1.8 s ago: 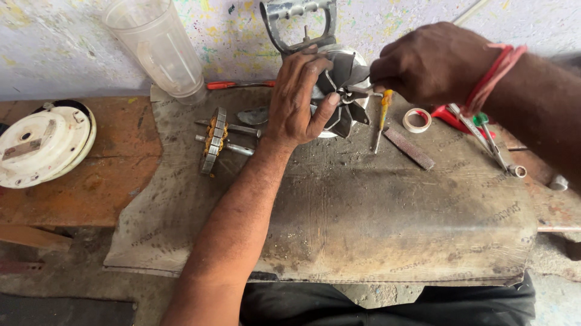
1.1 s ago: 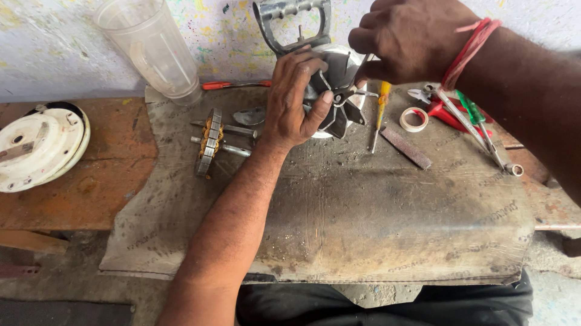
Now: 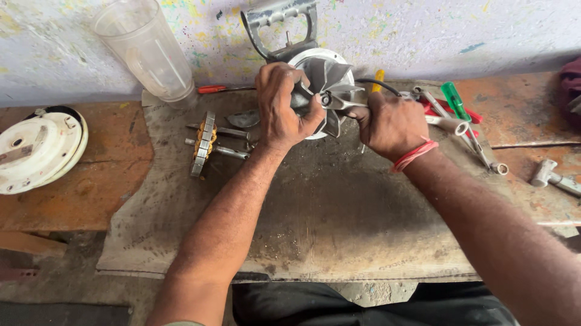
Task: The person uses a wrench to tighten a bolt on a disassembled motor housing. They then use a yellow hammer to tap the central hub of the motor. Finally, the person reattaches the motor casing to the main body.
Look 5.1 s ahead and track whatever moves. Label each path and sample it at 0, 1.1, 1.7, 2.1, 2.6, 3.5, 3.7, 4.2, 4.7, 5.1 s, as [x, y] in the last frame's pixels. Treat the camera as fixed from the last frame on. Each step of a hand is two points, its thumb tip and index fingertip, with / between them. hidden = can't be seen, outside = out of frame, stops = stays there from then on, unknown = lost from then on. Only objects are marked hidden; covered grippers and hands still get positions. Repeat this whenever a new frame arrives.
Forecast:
long silver ring wrench: [396, 113] [362, 36] [364, 47] [368, 47] [391, 52] [407, 68] [406, 65] [374, 45] [335, 33] [334, 37]
left hand: [317, 97]/[304, 82] [318, 89]/[312, 67] [312, 88]/[312, 83] [316, 87]/[313, 89] [317, 87]/[314, 89] [313, 84]/[312, 88] [314, 83]/[311, 87] [310, 82]/[306, 66] [307, 79]/[305, 68] [307, 81]/[308, 73]
right hand: [351, 107]/[374, 109] [340, 82]/[358, 51] [349, 79]/[371, 47] [361, 66]/[378, 47] [355, 94]/[381, 68] [355, 96]/[383, 84] [356, 97]/[378, 87] [350, 92]/[375, 61] [327, 88]/[322, 48] [333, 83]/[342, 48]

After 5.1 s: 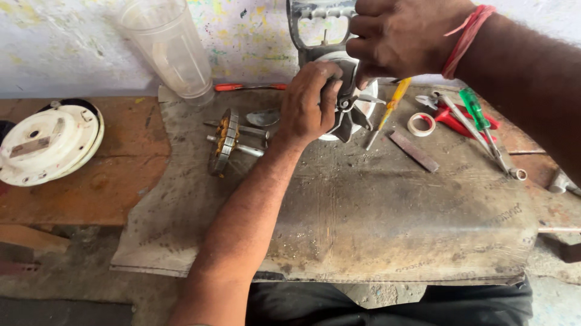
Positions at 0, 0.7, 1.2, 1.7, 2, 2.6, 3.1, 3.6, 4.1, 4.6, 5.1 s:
long silver ring wrench: [365, 38] [361, 39] [366, 40] [374, 48] [378, 47] [382, 44] [365, 40] [362, 40] [360, 44] [370, 43] [386, 43]
left hand: [336, 80]/[336, 73] [338, 80]/[338, 75] [337, 82]/[337, 79] [339, 84]/[340, 76] [341, 84]/[340, 76] [353, 153]/[349, 85] [351, 147]/[346, 84] [344, 149]/[336, 87] [349, 146]/[334, 87] [351, 147]/[332, 87] [349, 144]/[329, 82]
right hand: [361, 83]/[371, 49] [369, 81]/[366, 45] [370, 75]/[374, 38] [380, 69]/[394, 46] [372, 70]/[392, 50] [373, 78]/[385, 44] [361, 75]/[360, 40] [371, 76]/[364, 29] [361, 63]/[369, 32] [373, 25]/[398, 21] [378, 61]/[402, 31]

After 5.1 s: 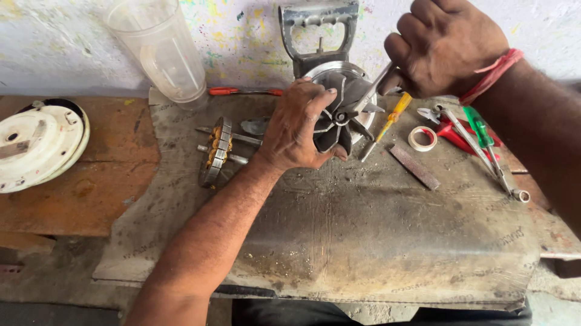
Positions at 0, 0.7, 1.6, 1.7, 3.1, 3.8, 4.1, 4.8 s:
long silver ring wrench: [398, 58] [413, 58] [419, 62] [421, 61] [472, 168] stops
left hand: [352, 158]/[333, 94] [355, 158]/[335, 94] [357, 158]/[338, 94] [357, 157]/[338, 93] [299, 98]/[273, 56] [302, 21]/[304, 33] [302, 21]/[302, 30] [304, 18]/[300, 30]
right hand: [386, 73]/[413, 43] [392, 73]/[421, 54] [390, 82]/[425, 60] [389, 83]/[425, 61] [351, 119]/[365, 72] [325, 261]/[327, 271] [355, 177]/[366, 151] [343, 198]/[333, 208]

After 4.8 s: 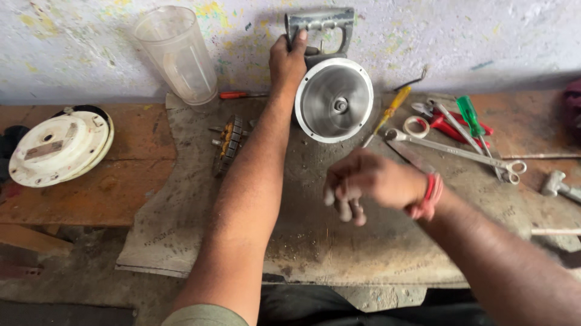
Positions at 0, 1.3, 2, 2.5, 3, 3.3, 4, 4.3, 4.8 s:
long silver ring wrench: [454, 151] [454, 151] [454, 151] [454, 151] [450, 150] [451, 146] [440, 111] [437, 84] [411, 56]
left hand: [304, 32]/[300, 42] [302, 33]/[298, 43] [301, 36]/[300, 44] [341, 128]/[326, 68] [339, 136]/[329, 81] [343, 139]/[329, 83] [340, 140]/[324, 86] [342, 141]/[318, 87] [341, 135]/[319, 86]
right hand: [341, 183]/[333, 193] [342, 211]/[330, 218] [330, 139]/[372, 83] [331, 134]/[370, 81] [428, 138]/[430, 133] [431, 138]/[424, 129] [401, 114]/[388, 106] [386, 106]/[389, 106] [371, 86]/[383, 83]

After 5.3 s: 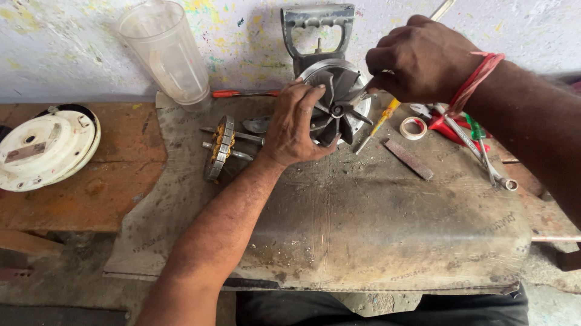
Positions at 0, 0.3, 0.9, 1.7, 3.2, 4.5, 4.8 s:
long silver ring wrench: [407, 51] [421, 48] [414, 54] [399, 54] [428, 62] [430, 77] [430, 79]
right hand: [370, 90]/[388, 75] [372, 88]/[389, 77] [371, 90]/[387, 81] [394, 63]/[413, 44] [400, 81]/[418, 69] [398, 92]/[424, 86] [398, 93]/[424, 90]

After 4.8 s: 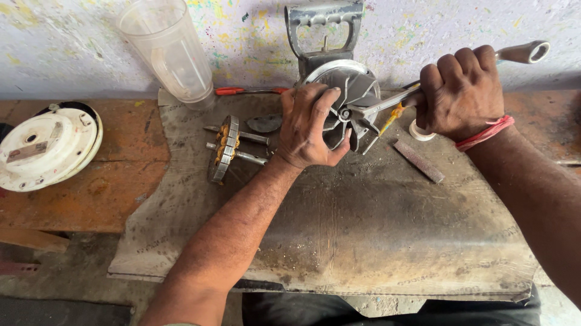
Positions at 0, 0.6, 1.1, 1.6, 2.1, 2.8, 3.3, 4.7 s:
long silver ring wrench: [448, 78] [449, 64] [458, 75] [502, 116] [513, 138] stops
left hand: [345, 131]/[336, 89] [348, 131]/[335, 89] [347, 133]/[336, 98] [339, 128]/[318, 89] [343, 129]/[322, 88] [322, 35]/[322, 34] [303, 36]/[303, 40] [307, 38]/[306, 44]
right hand: [412, 91]/[440, 88] [402, 81]/[436, 74] [430, 65]/[452, 81] [503, 101]/[510, 121] [340, 137]/[377, 86] [365, 118]/[363, 85] [362, 155]/[370, 169] [361, 86]/[380, 127]

